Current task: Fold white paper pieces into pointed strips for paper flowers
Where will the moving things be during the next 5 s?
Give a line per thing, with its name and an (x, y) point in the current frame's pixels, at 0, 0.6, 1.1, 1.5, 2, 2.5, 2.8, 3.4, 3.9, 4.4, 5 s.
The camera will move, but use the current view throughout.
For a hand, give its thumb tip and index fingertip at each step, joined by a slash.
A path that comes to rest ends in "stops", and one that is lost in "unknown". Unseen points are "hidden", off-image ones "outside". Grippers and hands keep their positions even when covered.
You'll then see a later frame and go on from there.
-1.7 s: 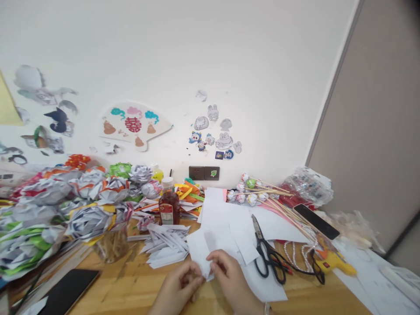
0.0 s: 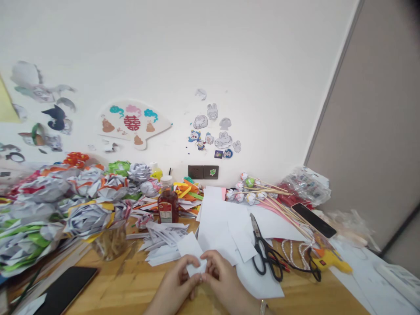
folded white paper piece: (193, 254) (193, 254) (193, 255) (193, 255) (194, 261) (198, 261) (198, 267) (196, 260) (197, 261) (197, 259) (201, 255)
left hand: (204, 272)/(198, 268) (200, 270)/(198, 266) (200, 272)/(197, 267) (201, 271)/(197, 266) (203, 274)/(199, 268) (194, 258)/(189, 248) (195, 258)/(189, 254) (199, 264)/(196, 258) (199, 264)/(195, 264) (195, 258)/(197, 262) (195, 265)/(199, 248)
right hand: (205, 277)/(200, 260) (205, 281)/(197, 263) (200, 284)/(197, 262) (199, 281)/(199, 261) (202, 279)/(199, 261) (205, 287)/(202, 251) (209, 279)/(205, 251) (204, 277)/(198, 263) (201, 293)/(193, 283) (200, 279)/(198, 279) (206, 264)/(206, 270)

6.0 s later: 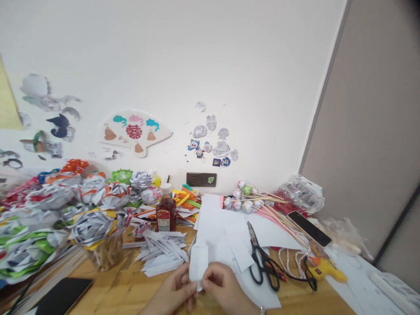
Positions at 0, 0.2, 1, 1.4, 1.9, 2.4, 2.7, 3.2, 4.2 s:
folded white paper piece: (199, 265) (197, 266) (193, 267) (193, 268) (193, 268) (193, 267) (194, 267) (193, 268) (192, 270)
left hand: (199, 283)/(202, 277) (199, 280)/(200, 276) (199, 275)/(199, 273) (194, 265)/(194, 278) (198, 276)/(197, 281) (200, 274)/(198, 277) (200, 275)/(199, 275) (200, 275)/(198, 275) (201, 279)/(197, 289)
right hand: (201, 282)/(204, 290) (200, 285)/(203, 292) (199, 294)/(195, 282) (199, 302)/(193, 280) (199, 290)/(199, 283) (196, 285)/(199, 282) (194, 284)/(199, 282) (195, 282)/(200, 272) (192, 293)/(195, 266)

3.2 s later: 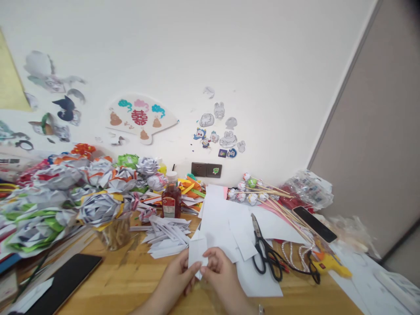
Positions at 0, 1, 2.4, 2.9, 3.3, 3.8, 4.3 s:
left hand: (204, 261)/(201, 260) (206, 264)/(201, 273) (204, 262)/(203, 272) (196, 249)/(197, 252) (196, 250)/(191, 264) (196, 251)/(197, 248) (195, 249)/(196, 249)
right hand: (199, 267)/(204, 258) (196, 277)/(199, 252) (202, 266)/(201, 250) (209, 262)/(203, 259) (211, 252)/(210, 253) stops

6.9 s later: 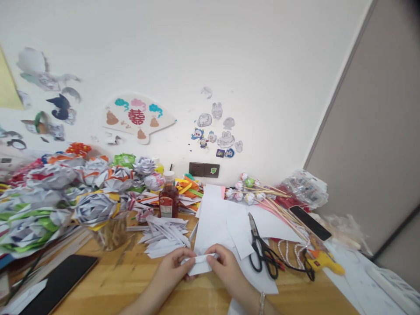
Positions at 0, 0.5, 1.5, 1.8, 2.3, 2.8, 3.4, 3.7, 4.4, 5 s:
left hand: (199, 258)/(196, 260) (200, 262)/(198, 263) (203, 267)/(203, 271) (202, 263)/(204, 266) (202, 260)/(199, 270) (200, 260)/(199, 271) (201, 264)/(197, 276) (201, 265)/(196, 276) (200, 263)/(195, 274) (201, 261)/(194, 274)
right hand: (208, 257)/(206, 259) (206, 260)/(204, 260) (203, 263)/(203, 268) (205, 260)/(205, 266) (207, 257)/(208, 266) (207, 255)/(208, 265) (206, 261)/(204, 264) (207, 258)/(206, 266) (210, 253)/(211, 261) (211, 252)/(212, 262)

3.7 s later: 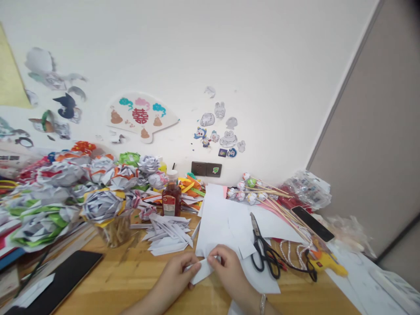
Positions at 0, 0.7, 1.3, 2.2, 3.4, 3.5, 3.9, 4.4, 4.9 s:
folded white paper piece: (203, 270) (204, 267) (204, 266) (201, 272) (203, 260) (203, 260) (202, 259) (200, 265) (202, 265)
left hand: (203, 263)/(199, 274) (203, 261)/(197, 272) (203, 259)/(197, 271) (205, 262)/(201, 273) (198, 250)/(193, 263) (198, 250)/(193, 262) (198, 250)/(193, 261) (199, 251)/(196, 262) (200, 253)/(197, 265)
right hand: (209, 257)/(209, 264) (212, 252)/(213, 260) (213, 251)/(214, 260) (207, 260)/(206, 270) (213, 249)/(216, 261) (212, 251)/(213, 260) (211, 253)/(210, 259) (207, 258)/(201, 257) (208, 254)/(205, 267)

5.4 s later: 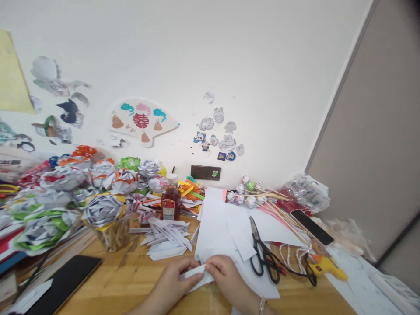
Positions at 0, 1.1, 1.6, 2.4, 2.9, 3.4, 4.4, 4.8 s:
left hand: (203, 273)/(203, 275) (204, 273)/(205, 276) (204, 269)/(205, 276) (204, 269)/(203, 281) (202, 267)/(201, 280) (203, 267)/(202, 281) (203, 273)/(202, 288) (200, 259)/(193, 272)
right hand: (204, 263)/(205, 279) (203, 267)/(206, 282) (204, 267)/(211, 280) (203, 268)/(210, 281) (203, 272)/(203, 276) (203, 267)/(209, 281) (204, 273)/(215, 285) (210, 261)/(218, 272)

